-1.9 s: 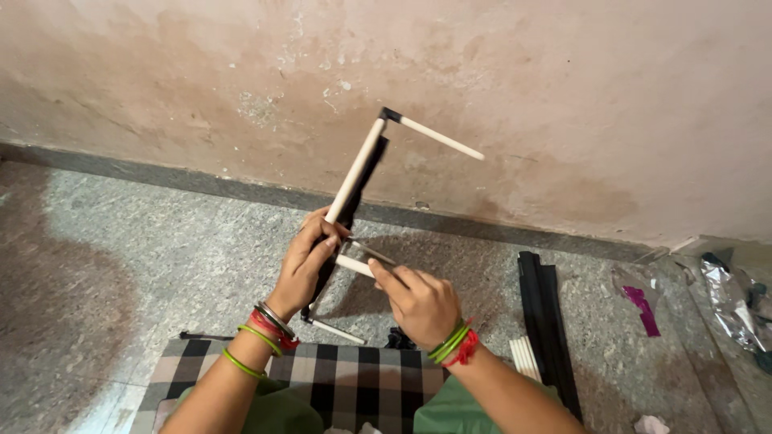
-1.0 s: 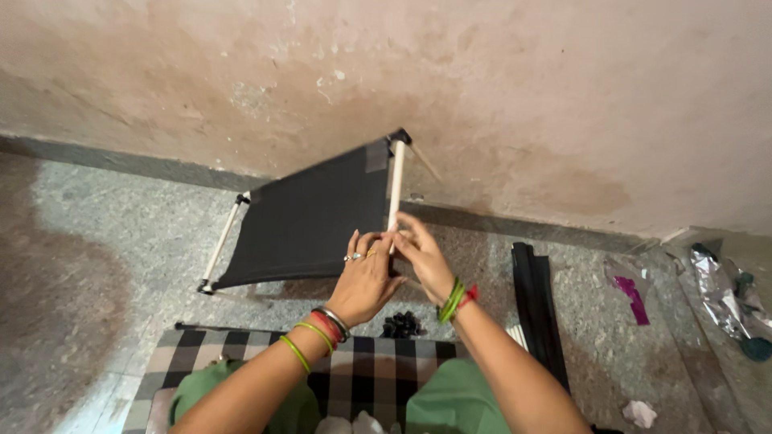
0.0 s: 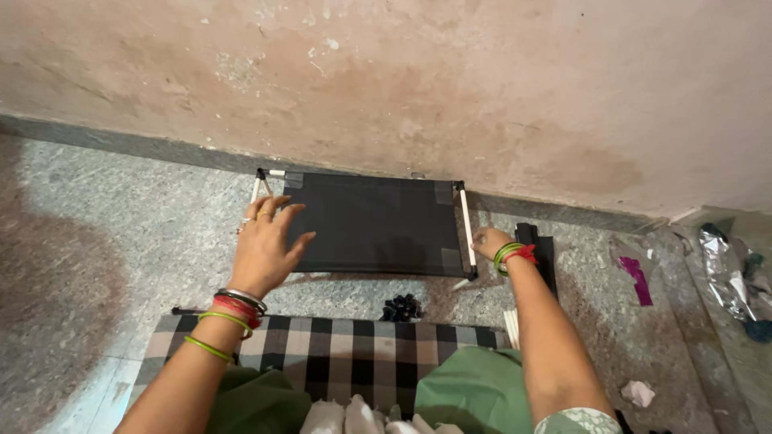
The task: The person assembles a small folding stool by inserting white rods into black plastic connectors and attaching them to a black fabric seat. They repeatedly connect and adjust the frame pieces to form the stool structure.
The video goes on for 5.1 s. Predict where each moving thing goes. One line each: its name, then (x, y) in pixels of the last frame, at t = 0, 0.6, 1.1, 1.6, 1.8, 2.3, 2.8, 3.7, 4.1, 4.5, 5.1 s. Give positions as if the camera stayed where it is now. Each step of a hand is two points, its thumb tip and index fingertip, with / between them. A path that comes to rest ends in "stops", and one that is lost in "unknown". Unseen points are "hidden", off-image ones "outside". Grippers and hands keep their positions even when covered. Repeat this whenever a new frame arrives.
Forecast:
black fabric stool frame with white rods: (365, 224) (366, 225) (366, 225) (377, 237) (374, 233) (383, 250) (379, 243) (383, 227) (385, 232) stops
left hand: (310, 235)/(300, 205) (259, 263)/(255, 240) (253, 297)/(231, 263) (251, 306)/(228, 287) (248, 299)/(229, 290) (246, 300)/(237, 293) (265, 296)/(247, 274) (279, 280)/(266, 272) (283, 285)/(264, 276) (281, 283)/(264, 273) (275, 276)/(267, 272)
right hand: (471, 247)/(473, 238) (574, 289)/(575, 280) (532, 392)/(532, 379) (521, 393)/(521, 367) (521, 381)/(519, 355) (509, 341)/(514, 336) (477, 310)/(482, 309) (482, 274)/(495, 256) (485, 281)/(491, 271) (486, 284)/(490, 282) (487, 284)/(491, 283)

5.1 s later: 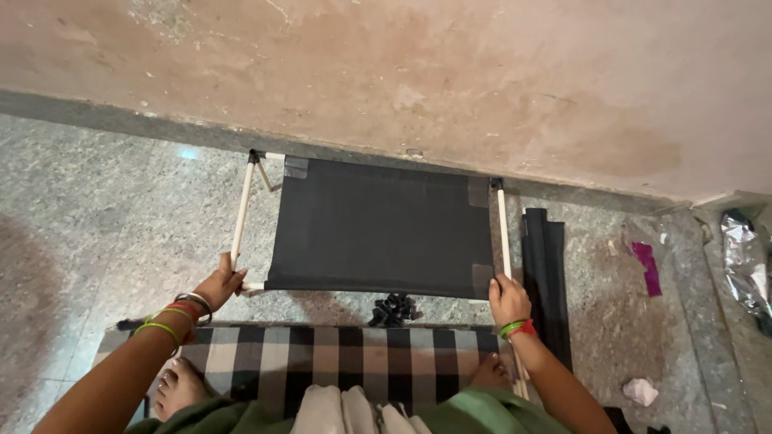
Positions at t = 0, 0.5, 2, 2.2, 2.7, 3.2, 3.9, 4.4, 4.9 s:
black fabric stool frame with white rods: (374, 229) (387, 245) stops
bundle of short white rods: (522, 339) (522, 339) (519, 346) (523, 347) (522, 348) (535, 341) (505, 295) (369, 309) (268, 324)
left hand: (247, 269)/(237, 263) (235, 299)/(218, 265) (234, 334)/(215, 291) (236, 335)/(217, 293) (233, 335)/(216, 294) (233, 329)/(217, 290) (216, 333)/(185, 297) (309, 313)/(319, 301) (272, 299)/(280, 302)
right hand: (493, 280)/(497, 277) (532, 331)/(534, 323) (514, 371)/(526, 361) (514, 370)/(528, 362) (523, 370)/(530, 365) (523, 343)/(519, 337) (498, 315)/(504, 295) (372, 327)/(359, 310) (298, 316)/(290, 302)

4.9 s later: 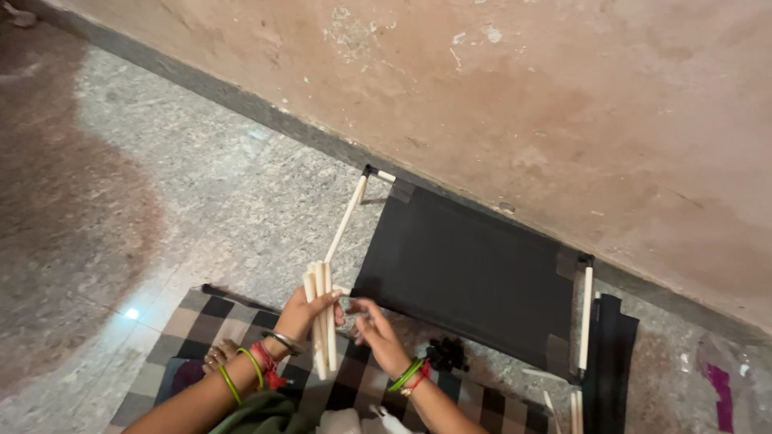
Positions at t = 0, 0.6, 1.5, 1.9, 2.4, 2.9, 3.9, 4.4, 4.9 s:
bundle of short white rods: (321, 316) (329, 315) (307, 338) (306, 337) (303, 339) (302, 335) (309, 342) (336, 331) (303, 327)
short white rod: hidden (357, 306) (405, 168) (388, 162) (391, 151) (386, 154) (390, 162) (377, 144) (377, 144)
left hand: (334, 295)/(339, 299) (347, 310)/(347, 308) (326, 339)/(336, 317) (325, 335)/(330, 322) (321, 339)/(330, 323) (322, 335)/(330, 319) (329, 341)/(333, 327) (343, 338)/(339, 323) (315, 303)/(311, 313)
right hand: (354, 318)/(347, 302) (372, 292)/(371, 279) (404, 169)/(409, 167) (390, 163)/(393, 158) (390, 155)/(399, 150) (387, 149)/(396, 119) (384, 164)/(389, 166) (344, 324)/(343, 314) (392, 274)/(393, 265)

